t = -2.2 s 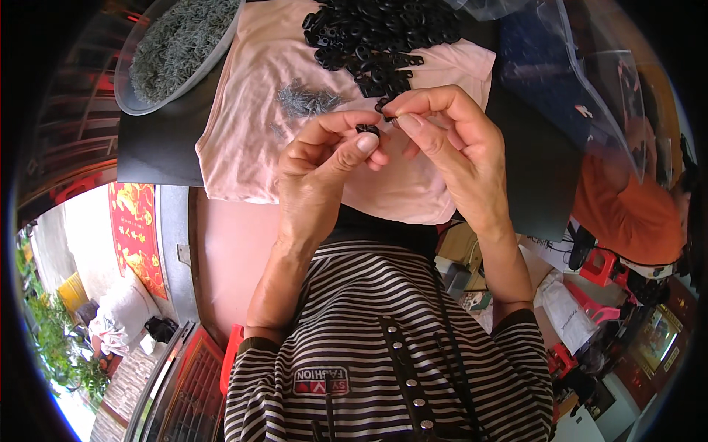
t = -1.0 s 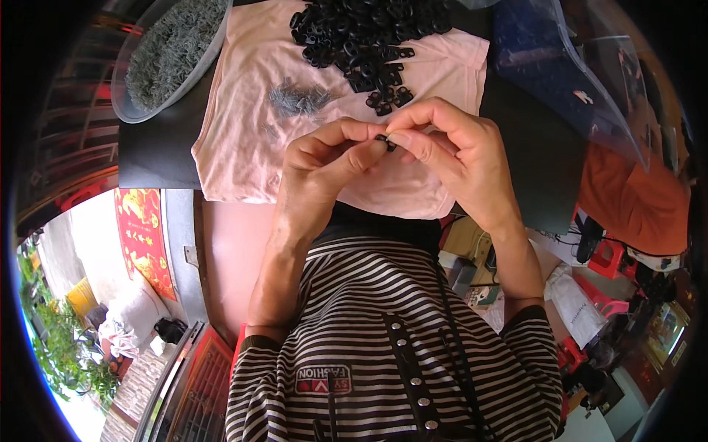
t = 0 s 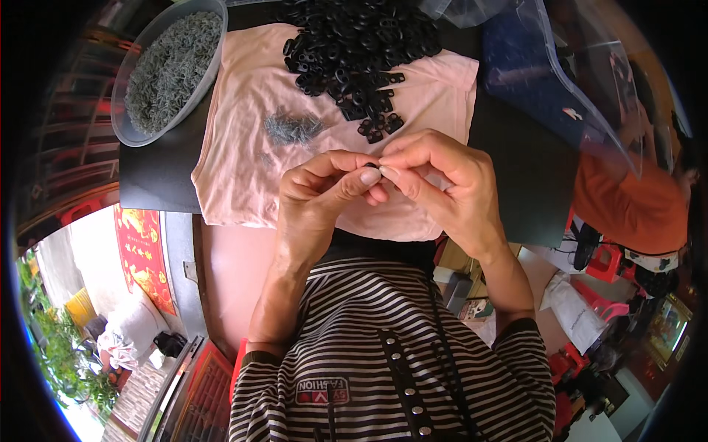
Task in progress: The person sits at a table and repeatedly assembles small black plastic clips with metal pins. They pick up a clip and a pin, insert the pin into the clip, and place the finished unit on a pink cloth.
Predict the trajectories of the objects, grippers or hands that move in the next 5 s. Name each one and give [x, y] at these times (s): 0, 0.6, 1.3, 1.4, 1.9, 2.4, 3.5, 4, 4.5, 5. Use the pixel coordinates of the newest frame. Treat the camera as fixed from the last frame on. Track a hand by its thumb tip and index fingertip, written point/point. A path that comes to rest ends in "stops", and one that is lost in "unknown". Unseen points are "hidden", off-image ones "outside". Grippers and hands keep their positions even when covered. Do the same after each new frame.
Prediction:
small black plastic clip base: [371, 167] [391, 182] [392, 181] [390, 181] [388, 181] [420, 148] [408, 153] [397, 143] [399, 132] [381, 119]
thin metal spring pin: [378, 166] [402, 183] [403, 183] [400, 183] [397, 180] [430, 147] [418, 153] hidden hidden hidden
oval black plastic clip cover: hidden hidden [395, 90] [411, 101] [439, 123] [445, 138] [428, 145] [406, 137] [404, 127] [385, 119]
left hand: [369, 174]/[375, 160] [393, 191]/[396, 179] [392, 189]/[397, 180] [388, 188]/[394, 178] [388, 183]/[389, 176] [417, 154]/[424, 145] [405, 165]/[410, 148] [390, 151]/[395, 135] [394, 140]/[401, 135] [349, 125]/[357, 132]
right hand: [395, 170]/[393, 165] [361, 108]/[381, 93] [402, 96]/[406, 94] [425, 103]/[419, 109] [451, 129]/[441, 115] [470, 137]/[448, 123] [437, 160]/[435, 134] [423, 146]/[419, 124] [425, 135]/[417, 118] [400, 145]/[411, 118]

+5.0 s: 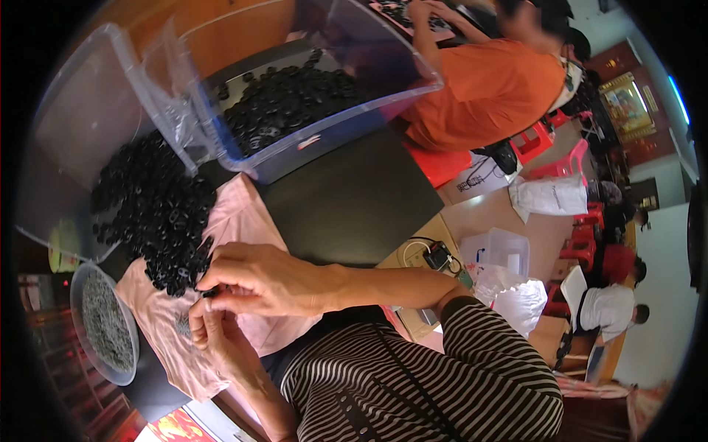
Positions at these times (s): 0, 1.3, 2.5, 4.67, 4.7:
small black plastic clip base: [208, 293] [230, 297] hidden hidden hidden
oval black plastic clip cover: [210, 291] [228, 293] hidden hidden hidden
left hand: [203, 305]/[212, 303] [236, 309]/[218, 296] [257, 301]/[257, 285] [227, 312]/[221, 293] [228, 312]/[221, 294]
right hand: [220, 306]/[211, 288] [240, 302]/[224, 285] [294, 95]/[294, 69] [243, 296]/[229, 294] [244, 297]/[230, 295]

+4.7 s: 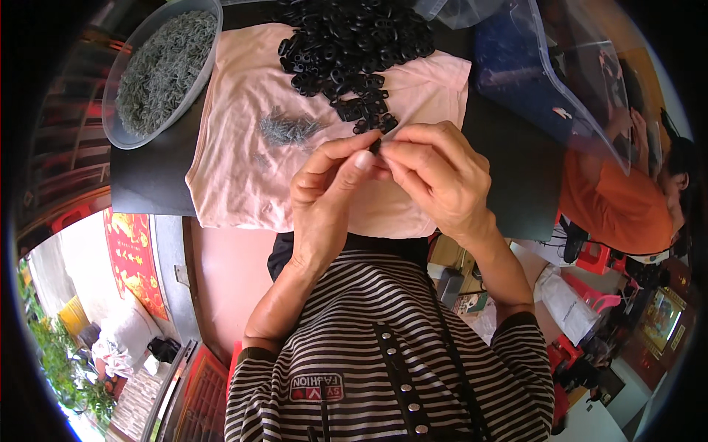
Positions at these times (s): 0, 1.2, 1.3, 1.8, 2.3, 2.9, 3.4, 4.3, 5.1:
small black plastic clip base: [375, 146] [397, 205] [394, 202] [331, 168] [341, 154] [346, 144] [351, 147] [361, 150] [372, 158]
thin metal spring pin: hidden [328, 122] [328, 122] [344, 128] [351, 150] [360, 144] [357, 146] [370, 151] [385, 161]
left hand: [366, 158]/[371, 134] [392, 218]/[397, 193] [392, 216]/[396, 192] [338, 178]/[336, 162] [340, 162]/[340, 150] [334, 151]/[350, 141] [336, 153]/[352, 146] [356, 156]/[367, 149] [370, 164]/[374, 156]
right hand: [393, 159]/[395, 144] [347, 123]/[350, 116] [348, 122]/[351, 117] [361, 137]/[366, 125] [361, 158]/[368, 140] [377, 147]/[373, 132] [372, 148]/[369, 136] [387, 152]/[385, 141] [357, 94]/[346, 81]

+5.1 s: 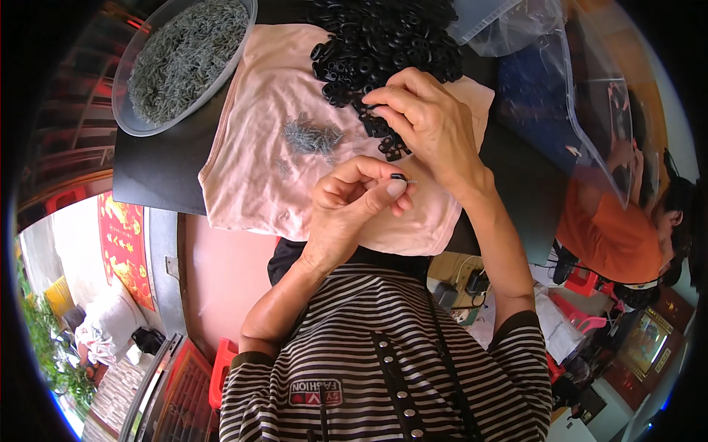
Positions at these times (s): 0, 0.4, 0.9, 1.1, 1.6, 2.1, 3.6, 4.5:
small black plastic clip base: [398, 178] [396, 178] [387, 174] [397, 167] [423, 158] hidden [410, 156] [412, 158]
thin metal spring pin: [410, 182] [409, 182] [398, 176] [409, 169] [436, 161] hidden hidden hidden
oval black plastic clip cover: hidden [436, 112] [452, 132] [448, 151] [451, 155] [446, 153] [432, 155] [426, 158]
left hand: [396, 184]/[400, 176] [393, 183]/[397, 176] [382, 178]/[388, 172] [394, 172]/[400, 166] [420, 166]/[421, 162] unknown
right hand: [386, 110]/[377, 97] [447, 116]/[436, 98] [464, 142]/[457, 119] [464, 160]/[452, 136] [471, 164]/[449, 137] [458, 167]/[453, 134] [444, 172]/[440, 141] [438, 173]/[438, 150]

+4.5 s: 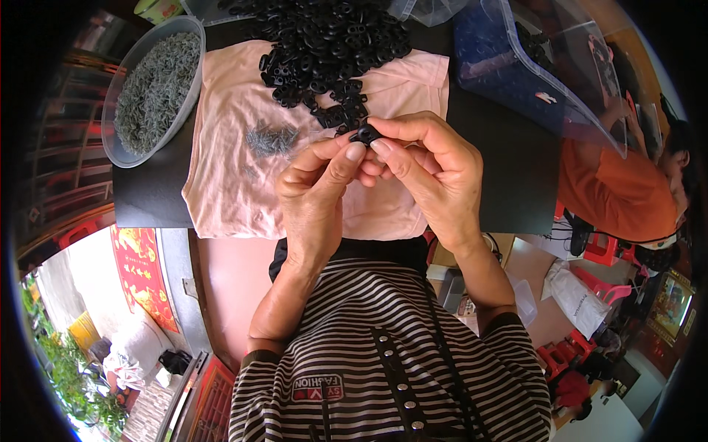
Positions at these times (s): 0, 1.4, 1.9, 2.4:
small black plastic clip base: [358, 138] [373, 145] [380, 169] [410, 154]
oval black plastic clip cover: [368, 134] [377, 141] [383, 165] [411, 151]
left hand: [351, 150]/[360, 136] [352, 152]/[364, 135] [368, 185]/[366, 157] [384, 178]/[383, 145]
right hand: [385, 147]/[379, 124] [381, 165]/[383, 126] [391, 184]/[389, 151] [428, 162]/[431, 133]

